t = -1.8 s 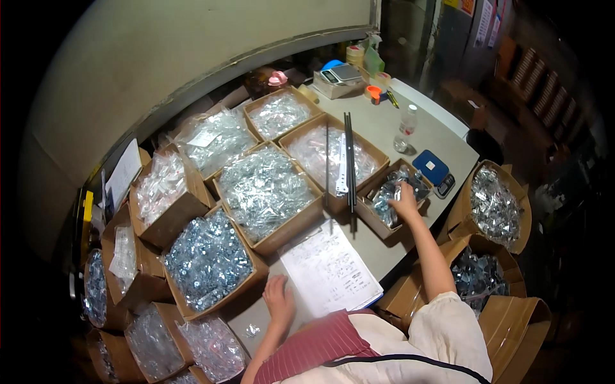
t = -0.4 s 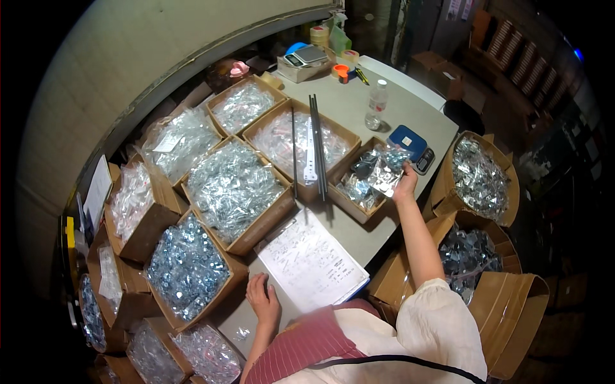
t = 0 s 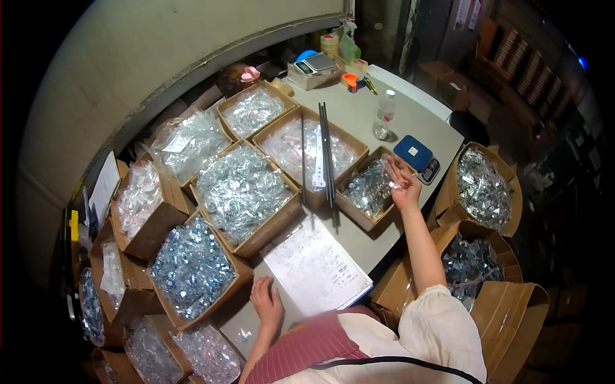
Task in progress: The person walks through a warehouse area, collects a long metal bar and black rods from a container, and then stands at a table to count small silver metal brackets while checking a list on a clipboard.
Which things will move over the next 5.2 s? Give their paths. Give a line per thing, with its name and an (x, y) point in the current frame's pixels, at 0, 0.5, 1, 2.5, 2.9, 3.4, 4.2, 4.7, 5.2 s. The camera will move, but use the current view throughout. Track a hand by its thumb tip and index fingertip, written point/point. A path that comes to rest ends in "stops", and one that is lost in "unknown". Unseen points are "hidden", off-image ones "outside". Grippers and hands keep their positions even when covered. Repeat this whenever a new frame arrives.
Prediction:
clipboard with paper list: (315, 266) (315, 266) (315, 266) (315, 266) (315, 266) (315, 266) (312, 280) (312, 279) (275, 278)
clear bag of small silver metal parts: hidden (378, 182) (373, 181) (363, 262) (364, 259) (361, 257) (354, 271) (361, 264) (348, 269)
clear bag of flat silver brackets: (381, 180) (367, 193) stops
tiny clear plastic packet: (244, 335) (244, 335) (244, 335) (244, 335) (248, 329) (200, 354) hidden hidden hidden
left hand: (275, 291)/(271, 281) (276, 292)/(270, 281) (277, 291)/(270, 279) (291, 284)/(285, 270) (260, 328)/(250, 314) (216, 351)/(207, 343) (296, 303)/(290, 295) (296, 290)/(292, 284) (264, 299)/(259, 290)
right hand: (404, 172)/(397, 159) (375, 183)/(379, 170) (367, 190)/(368, 187) (350, 253)/(350, 250) (353, 252)/(353, 246) (352, 245)/(353, 244) (345, 261)/(346, 263) (348, 257)/(352, 258) (334, 262)/(335, 262)

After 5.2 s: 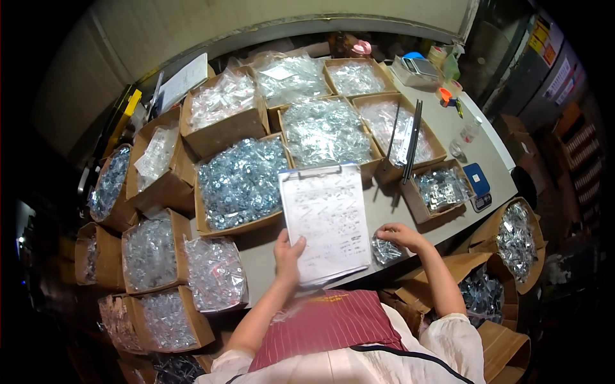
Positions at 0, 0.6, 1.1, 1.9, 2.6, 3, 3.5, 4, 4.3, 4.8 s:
clipboard with paper list: (326, 224) (264, 218) (275, 227) (270, 232) stops
clear bag of small silver metal parts: (387, 250) (379, 253) (374, 252) (346, 246) (330, 260) (323, 246) (321, 247) (319, 248) (341, 239) (338, 235)
left hand: (305, 240)/(303, 230) (239, 236)/(241, 225) (243, 241)/(247, 234) (270, 250)/(263, 233) (328, 254)/(327, 255) (316, 246)/(319, 239) (313, 243)/(318, 236) (318, 254)/(317, 235) (334, 247)/(333, 231) (332, 236)/(336, 235)
right hand: (379, 236)/(378, 238) (378, 245)/(376, 242) (378, 245)/(378, 242) (359, 236)/(354, 228) (339, 247)/(336, 245) (344, 228)/(337, 237) (334, 242)/(334, 243) (333, 244)/(335, 248) (344, 237)/(341, 234) (347, 231)/(350, 221)

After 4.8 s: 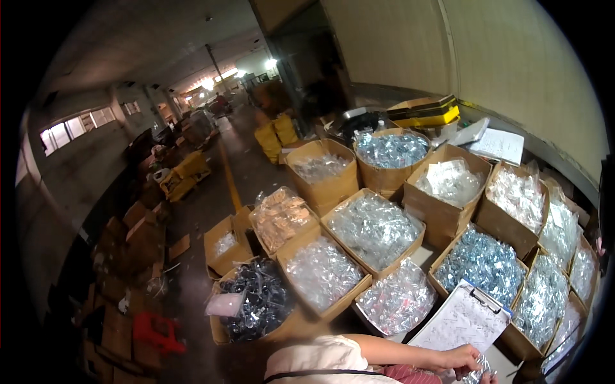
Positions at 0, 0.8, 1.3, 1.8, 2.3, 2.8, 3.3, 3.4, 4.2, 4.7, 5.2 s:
clear bag of small silver metal parts: (478, 370) (482, 364) (475, 362) (469, 372) (468, 371) (483, 364) stops
left hand: (479, 367)/(479, 368) (477, 365)/(484, 362) (473, 364)/(482, 353) (466, 373)/(475, 363) (469, 370)/(477, 359) (474, 361)/(482, 351) (476, 361)/(486, 344) (475, 360)/(486, 345) (474, 359)/(484, 345) (473, 358)/(482, 343) (471, 365)/(485, 344)
right hand: (485, 373)/(489, 368) (485, 377)/(485, 373) (478, 379)/(480, 372) (474, 381)/(473, 377) (476, 381)/(473, 373) (481, 374)/(482, 365) (479, 371)/(487, 362) (479, 371)/(487, 361) (475, 375)/(481, 362) (475, 377)/(480, 363) (479, 372)/(482, 361)

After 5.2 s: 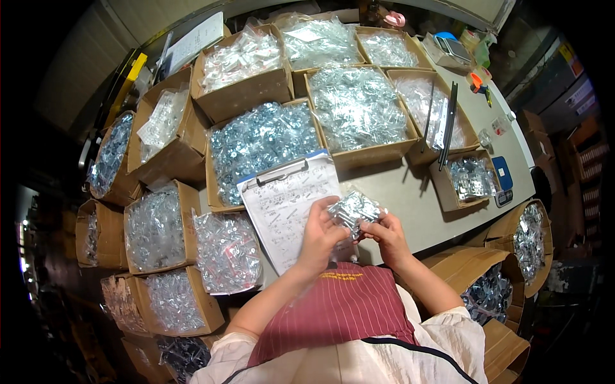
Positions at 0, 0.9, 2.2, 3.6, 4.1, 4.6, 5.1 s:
left hand: (348, 231)/(338, 200) (344, 233)/(338, 201) (344, 227)/(338, 202) (350, 224)/(340, 204) (345, 227)/(339, 204) (344, 218)/(333, 200) (349, 223)/(338, 206)
right hand: (366, 226)/(357, 212) (363, 233)/(354, 214) (358, 231)/(353, 215) (370, 223)/(362, 207) (364, 225)/(357, 208) (366, 220)/(362, 210) (375, 218)/(370, 215)

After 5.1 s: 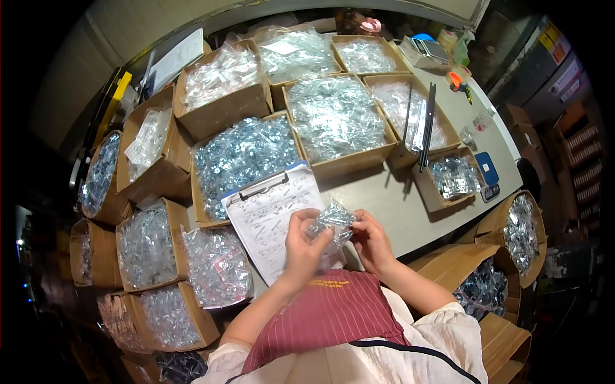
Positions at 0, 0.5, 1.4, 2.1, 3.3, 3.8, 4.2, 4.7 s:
clear bag of small silver metal parts: (332, 224) (329, 227) (328, 228) (326, 230) (321, 237) stops
right hand: (357, 224)/(352, 221) (353, 233)/(349, 227) (349, 236)/(343, 237) (344, 236)/(340, 239) (337, 244)/(336, 248) (341, 239)/(337, 245) (341, 240)/(337, 245) (337, 245)/(335, 245)

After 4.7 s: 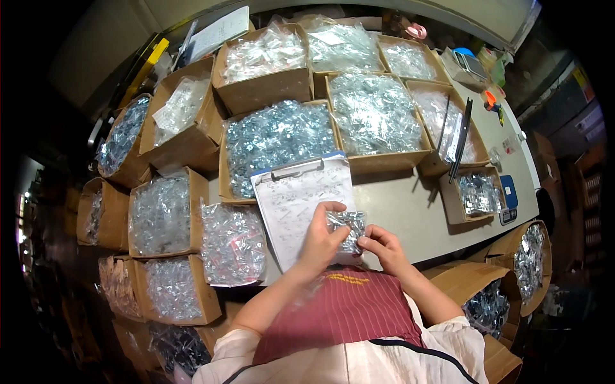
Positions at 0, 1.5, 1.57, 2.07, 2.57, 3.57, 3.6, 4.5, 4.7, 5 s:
clear bag of small silver metal parts: (346, 231) (358, 247) (358, 247) (359, 245) (359, 243) (357, 238) (357, 238) (357, 242) stops
left hand: (349, 229)/(344, 210) (361, 245)/(356, 222) stops
right hand: (362, 241)/(359, 241) (370, 251)/(364, 243) (371, 251)/(365, 243) (373, 248)/(365, 242) (373, 246)/(363, 237) (374, 236)/(372, 237) (374, 236)/(373, 237) (379, 240)/(375, 236) stops

